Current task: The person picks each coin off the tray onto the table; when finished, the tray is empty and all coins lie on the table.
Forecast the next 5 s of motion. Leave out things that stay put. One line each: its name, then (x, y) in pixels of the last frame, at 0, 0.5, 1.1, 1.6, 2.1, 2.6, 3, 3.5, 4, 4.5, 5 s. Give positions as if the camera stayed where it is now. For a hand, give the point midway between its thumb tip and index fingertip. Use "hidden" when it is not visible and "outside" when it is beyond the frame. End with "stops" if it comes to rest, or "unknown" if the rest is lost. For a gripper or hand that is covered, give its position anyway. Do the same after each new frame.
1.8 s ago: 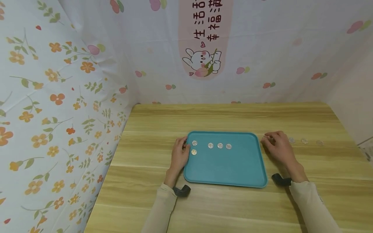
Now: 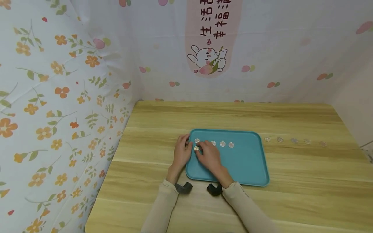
silver coin: (196, 148) (198, 148) (199, 150) (203, 150) (228, 147) (260, 150) (267, 151) (269, 150) stops
right hand: (198, 148) (200, 150) (198, 153) (203, 151) (230, 147) (263, 150) (272, 150) (273, 151) (275, 149) (266, 146) (241, 145)

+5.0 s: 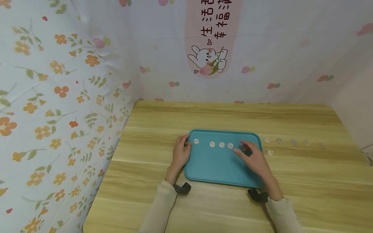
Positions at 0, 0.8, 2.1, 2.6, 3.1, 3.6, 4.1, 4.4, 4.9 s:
silver coin: (230, 146) (230, 145) (230, 148) (237, 150) (261, 150) (281, 153) (280, 153) (281, 153) hidden
right hand: (240, 146) (234, 146) (231, 149) (239, 152) (264, 150) (284, 153) (284, 155) (284, 155) (281, 151)

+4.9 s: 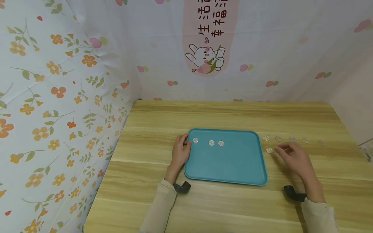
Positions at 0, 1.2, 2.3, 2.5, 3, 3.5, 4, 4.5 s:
silver coin: (221, 143) (220, 143) (222, 143) (222, 144) (224, 146) (246, 144) (268, 146) (287, 149)
right hand: (280, 148) (222, 141) (224, 143) (223, 145) (226, 146) (248, 144) (271, 147) (292, 150)

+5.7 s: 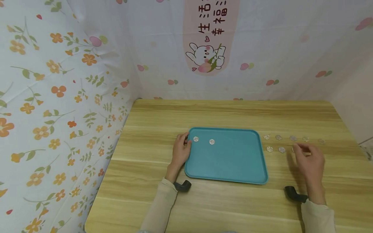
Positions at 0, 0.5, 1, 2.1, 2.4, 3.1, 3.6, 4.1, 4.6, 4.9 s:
silver coin: (212, 142) (212, 142) (212, 142) (211, 141) (212, 142) (221, 141) (252, 138) (284, 145) (306, 151) (305, 151)
right hand: (298, 146) (258, 139) (220, 141) (213, 143) (212, 144) (223, 142) (255, 138) (289, 144) (311, 150) (310, 151)

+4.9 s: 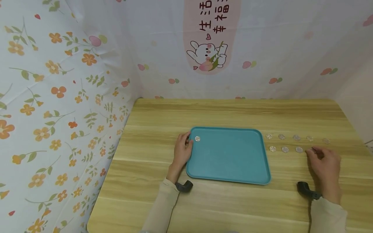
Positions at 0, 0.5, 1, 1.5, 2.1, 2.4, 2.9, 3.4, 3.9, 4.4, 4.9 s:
right hand: (315, 150) (315, 150) (314, 147) (273, 136) (217, 138) (204, 138) (199, 138) (199, 139) (201, 139) (200, 140) (201, 142)

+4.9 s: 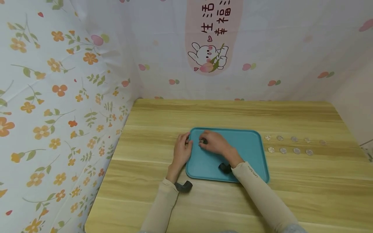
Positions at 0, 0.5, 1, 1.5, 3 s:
silver coin: (202, 141) (212, 136) (244, 134) (294, 143) (322, 155)
right hand: (201, 143) (211, 137) (245, 134) (297, 143) (327, 154)

